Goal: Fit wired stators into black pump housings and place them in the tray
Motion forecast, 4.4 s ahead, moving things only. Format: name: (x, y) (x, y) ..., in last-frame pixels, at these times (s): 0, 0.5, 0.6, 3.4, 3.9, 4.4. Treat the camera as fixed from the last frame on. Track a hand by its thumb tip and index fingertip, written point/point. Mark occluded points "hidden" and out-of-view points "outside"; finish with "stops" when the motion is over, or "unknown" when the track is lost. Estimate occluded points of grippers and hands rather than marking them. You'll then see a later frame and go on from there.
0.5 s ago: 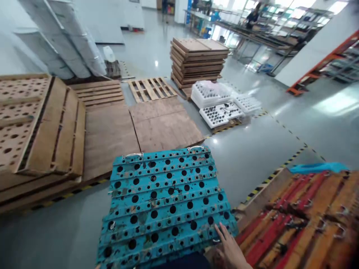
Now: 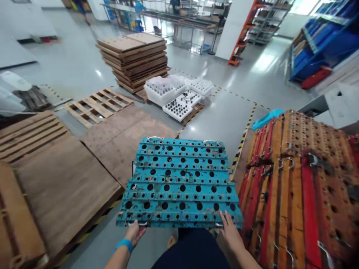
stack of turquoise perforated trays: (181, 178) (207, 138) (210, 133) (209, 114) (210, 113) (213, 115)
right hand: (224, 230)/(220, 214) (230, 174)/(233, 168) (230, 170)/(233, 165) (221, 140)/(220, 143) (221, 138)/(223, 142) (208, 144)/(220, 140)

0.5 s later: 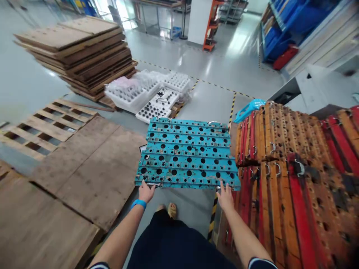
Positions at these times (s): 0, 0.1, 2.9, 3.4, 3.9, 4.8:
stack of turquoise perforated trays: (189, 152) (190, 147) (187, 122) (188, 120) (191, 121) (218, 84)
right hand: (218, 194)/(221, 184) (218, 188)/(221, 179) (204, 152)/(204, 156) (203, 151)/(207, 154) (190, 160)/(203, 154) (222, 111)/(232, 107)

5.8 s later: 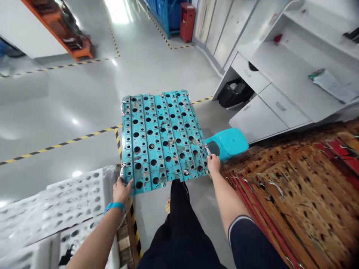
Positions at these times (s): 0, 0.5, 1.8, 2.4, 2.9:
stack of turquoise perforated trays: (163, 137) (169, 135) (168, 128) (175, 88) (185, 59)
left hand: (132, 180)/(127, 177) (138, 172)/(121, 166) (143, 164)/(133, 156) (152, 111)/(148, 106) (166, 79)/(159, 71)
right hand: (207, 157)/(210, 155) (210, 164)/(213, 163) (197, 167)/(205, 152) (196, 116)/(203, 107) (200, 86)/(208, 80)

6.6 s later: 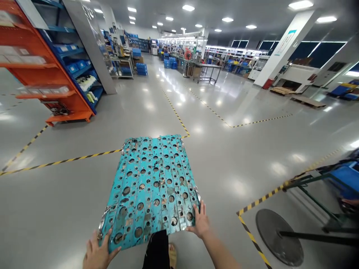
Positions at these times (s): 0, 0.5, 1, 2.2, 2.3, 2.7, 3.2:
stack of turquoise perforated trays: (153, 184) (156, 176) (167, 170) (170, 143) (169, 136) (170, 120) (173, 107)
left hand: (119, 242)/(110, 231) (123, 213)/(109, 211) (133, 208)/(121, 198) (153, 169)/(144, 161) (153, 161)/(145, 153) (157, 143)/(153, 137) (162, 121)/(161, 117)
right hand: (189, 230)/(195, 205) (201, 192)/(199, 192) (206, 188)/(206, 189) (195, 167)/(200, 159) (193, 160)/(198, 152) (189, 137)/(194, 132) (189, 117)/(191, 114)

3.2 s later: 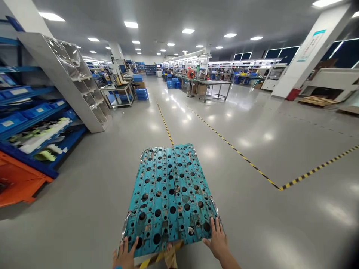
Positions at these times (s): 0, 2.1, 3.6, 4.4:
stack of turquoise perforated trays: (170, 191) (173, 104) (171, 90) (172, 86)
left hand: outside/(136, 240) (166, 110)/(165, 110) (167, 93)/(166, 94) (168, 89)/(167, 89)
right hand: (208, 239)/(212, 219) (183, 109)/(185, 107) (177, 93)/(179, 92) (177, 88)/(178, 88)

